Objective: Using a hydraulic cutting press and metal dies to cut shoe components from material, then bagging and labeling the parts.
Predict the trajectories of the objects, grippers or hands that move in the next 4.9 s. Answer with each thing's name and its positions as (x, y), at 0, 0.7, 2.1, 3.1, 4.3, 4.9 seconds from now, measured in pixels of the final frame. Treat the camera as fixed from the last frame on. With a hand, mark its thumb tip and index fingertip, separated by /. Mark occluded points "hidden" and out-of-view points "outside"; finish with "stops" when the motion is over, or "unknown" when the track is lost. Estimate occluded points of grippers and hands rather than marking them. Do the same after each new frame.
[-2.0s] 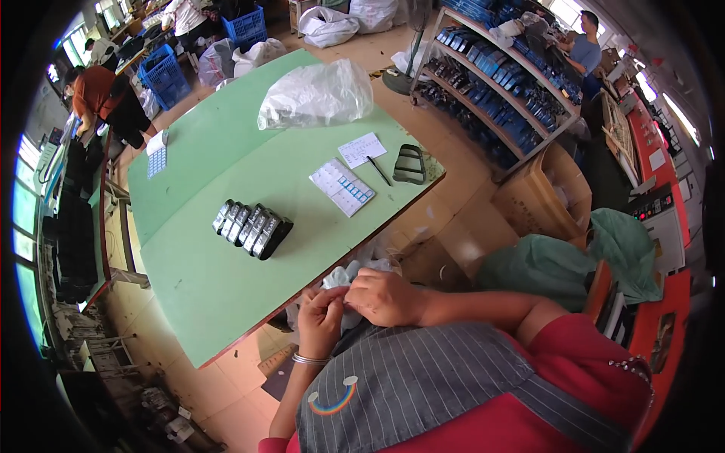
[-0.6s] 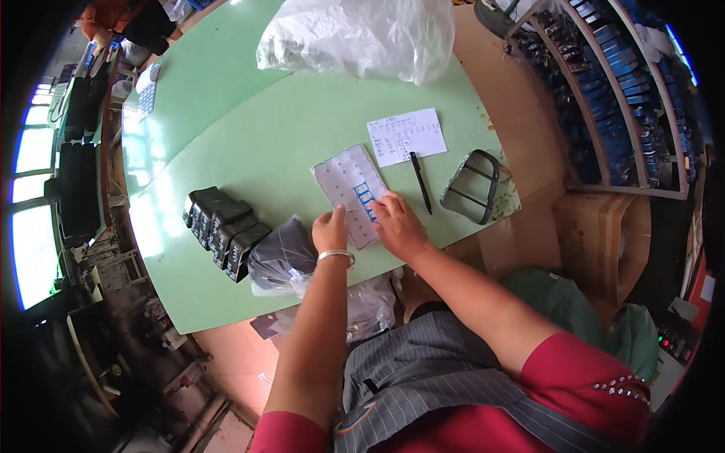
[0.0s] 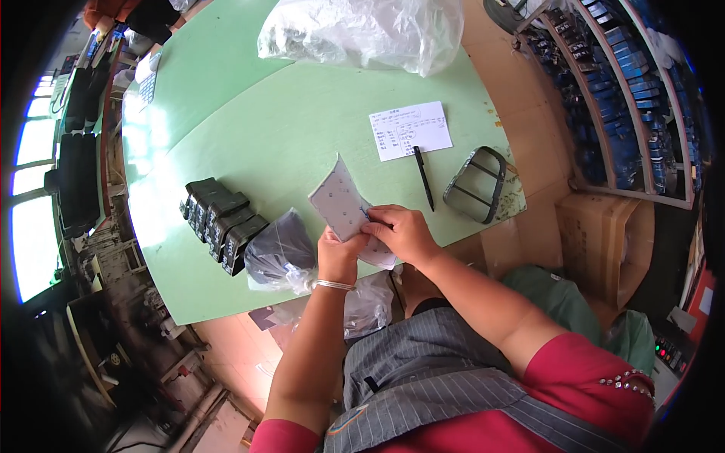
clear plastic bag of dark cut parts: (280, 254) (280, 254) (311, 238) (196, 78) hidden hidden
sheet of blue-edged labels: (347, 208) (353, 222) (346, 229) (346, 229) hidden hidden
small label sticker: hidden (394, 206) (332, 255) hidden hidden hidden
metal cutting die with crossbars: (242, 245) (242, 245) (242, 245) (248, 240) (449, 433) outside
left hand: (366, 235)/(360, 217) (367, 239)/(351, 228) (340, 307)/(325, 282) (251, 262)/(265, 253) (429, 382)/(441, 362) outside
right hand: (367, 225)/(372, 213) (398, 207)/(396, 207) (318, 253)/(326, 231) (341, 189)/(349, 170) (435, 421)/(449, 409) outside

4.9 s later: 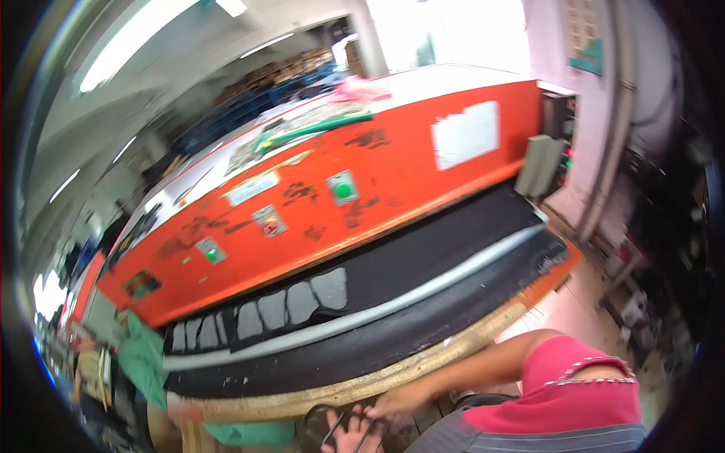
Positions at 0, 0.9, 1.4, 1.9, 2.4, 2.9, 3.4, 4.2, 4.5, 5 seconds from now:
metal cutting die with crossbars: (340, 427) outside (323, 357) (355, 342) (370, 340) (418, 332) (420, 324) (422, 312) (431, 330) (442, 316)
white foam piece: hidden hidden (348, 367) (388, 353) (413, 355) (473, 90) hidden hidden hidden hidden
left hand: (323, 451)/(337, 413) outside (325, 375)/(322, 341) (326, 354)/(353, 327) (339, 339)/(370, 317) (435, 339)/(402, 309) (447, 329)/(416, 310) (442, 329)/(415, 315) (403, 334)/(386, 329) (420, 360)/(415, 371)
right hand: (373, 414)/(378, 420) (209, 194)/(209, 176) (355, 328)/(362, 336) (409, 315)/(414, 330) (430, 316)/(437, 329) (482, 85)/(472, 90) (569, 111)/(568, 112) (570, 113)/(567, 114) (563, 108)/(564, 106) (460, 356)/(448, 321)

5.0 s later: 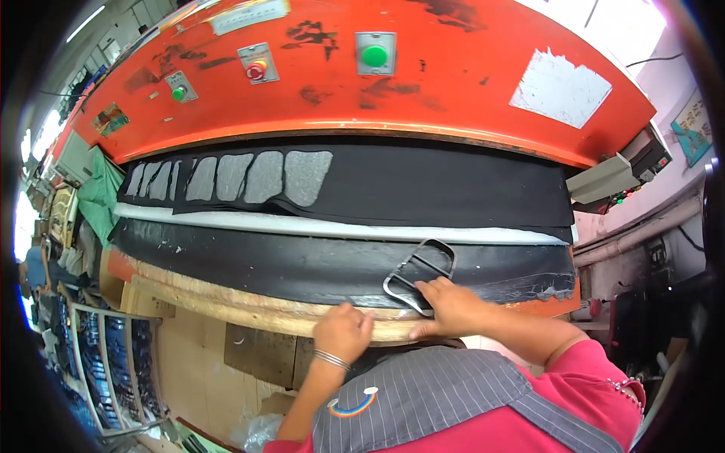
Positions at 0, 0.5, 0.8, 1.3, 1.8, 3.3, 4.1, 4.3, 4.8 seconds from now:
metal cutting die with crossbars: (419, 276) (363, 186) (355, 181) (359, 178) (350, 163) (352, 200) (359, 293) (360, 274) (401, 201)
black cut fabric piece: hidden hidden hidden hidden hidden hidden (363, 286) (341, 299) (280, 299)
sliding cutting board with wooden edge: (334, 277) (318, 270) stops
left hand: (371, 315)/(360, 323) (329, 219)/(324, 201) (337, 218)/(330, 202) (340, 214)/(333, 200) (201, 126)/(210, 130) (329, 277)/(318, 240) (366, 332)/(349, 267) (330, 307)/(327, 277) (378, 262)/(365, 236)
right hand: (413, 337)/(422, 286) (373, 227)/(370, 198) (364, 219)/(367, 187) (369, 223)/(383, 193) (402, 121)/(422, 104) (331, 245)/(350, 220) (392, 269)/(361, 271) (381, 281)/(358, 284) (416, 244)/(409, 205)

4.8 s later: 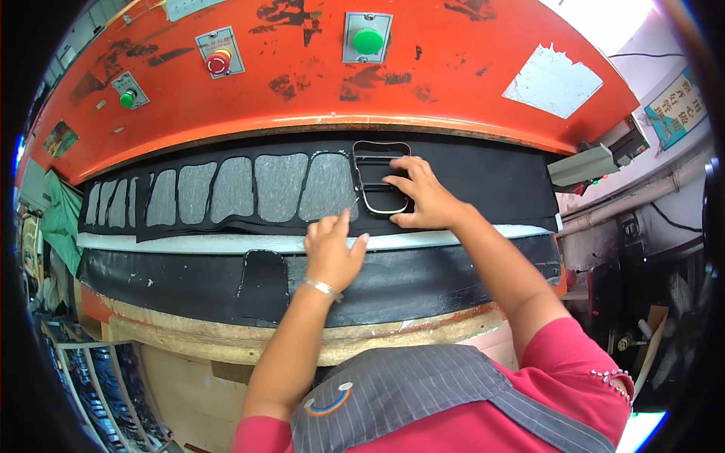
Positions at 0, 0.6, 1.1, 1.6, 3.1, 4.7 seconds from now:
metal cutting die with crossbars: (383, 177) (385, 173) (381, 135) hidden (383, 202) (434, 194)
sliding cutting board with wooden edge: (346, 297) (346, 297) (346, 297) (325, 232) (309, 306) (309, 306)
left hand: (362, 238)/(347, 213) (370, 229)/(357, 197) (137, 145)/(120, 126) (352, 287)/(349, 282) (370, 275)/(368, 240) (364, 218)/(350, 194)
right hand: (397, 218)/(390, 179) (394, 221)/(400, 174) (363, 63)/(390, 49) (414, 302)/(405, 270) (371, 209)/(369, 201) (445, 233)/(454, 179)

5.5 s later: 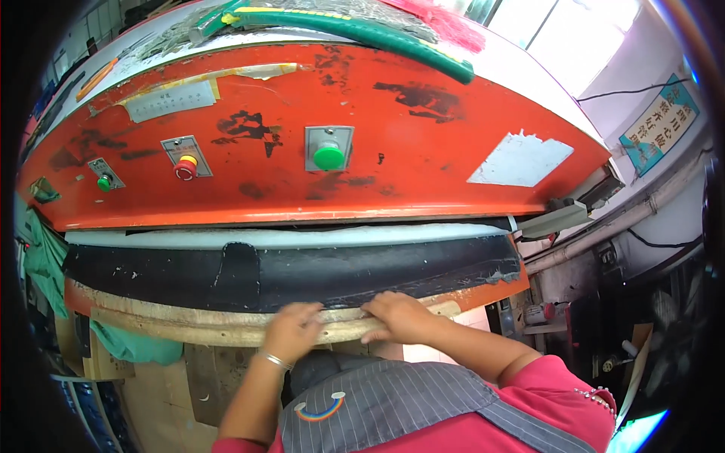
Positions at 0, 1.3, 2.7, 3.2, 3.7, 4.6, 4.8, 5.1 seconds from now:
metal cutting die with crossbars: hidden (431, 260) (430, 247) (427, 246) (424, 246) hidden hidden hidden
black cut fabric piece: hidden (400, 291) (384, 261) (339, 326) (258, 357) (254, 339) stops
sliding cutting board with wooden edge: (306, 281) (352, 343) (352, 343) (352, 343) (352, 343) (352, 343) (352, 343) (338, 313)
left hand: (302, 311)/(300, 299) (385, 320)/(366, 292) (387, 253)/(376, 228) (312, 318)/(300, 289) (237, 343)/(219, 328) (100, 245)/(84, 225) (235, 329)/(229, 315) (346, 362)/(338, 358)
right hand: (364, 330)/(365, 303) (438, 285)/(440, 280) (422, 285)/(424, 246) (424, 283)/(437, 248) (426, 283)/(435, 249) (305, 255)/(323, 241) (365, 350)/(368, 329) (393, 362)/(395, 343)

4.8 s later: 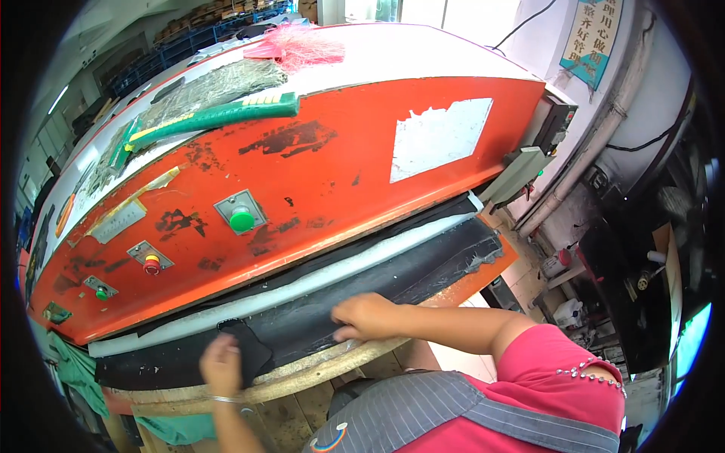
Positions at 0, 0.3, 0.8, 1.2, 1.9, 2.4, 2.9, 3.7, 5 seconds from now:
metal cutting die with crossbars: hidden hidden (390, 252) (397, 276) (395, 269) (439, 256) (440, 270) (433, 244) (428, 235)
black cut fabric piece: hidden hidden hidden hidden hidden (403, 280) (404, 273) (345, 385) (266, 395)
sliding cutting board with wooden edge: (312, 323) (323, 320) (349, 386) stops
left hand: (231, 348)/(224, 337) (334, 359)/(327, 357) (394, 347)/(385, 339) (409, 335)/(401, 311) (411, 336)/(406, 312) (414, 333)/(403, 312) (398, 268)/(352, 248) (308, 391)/(290, 393) (123, 338)/(105, 346)
right hand: (341, 339)/(340, 319) (385, 350)/(380, 331) (393, 277)/(391, 273) (387, 289)/(382, 284) (392, 296)/(391, 274) (421, 268)/(429, 258) (423, 256)/(421, 255) (441, 244)/(444, 232) (292, 299)/(287, 256)

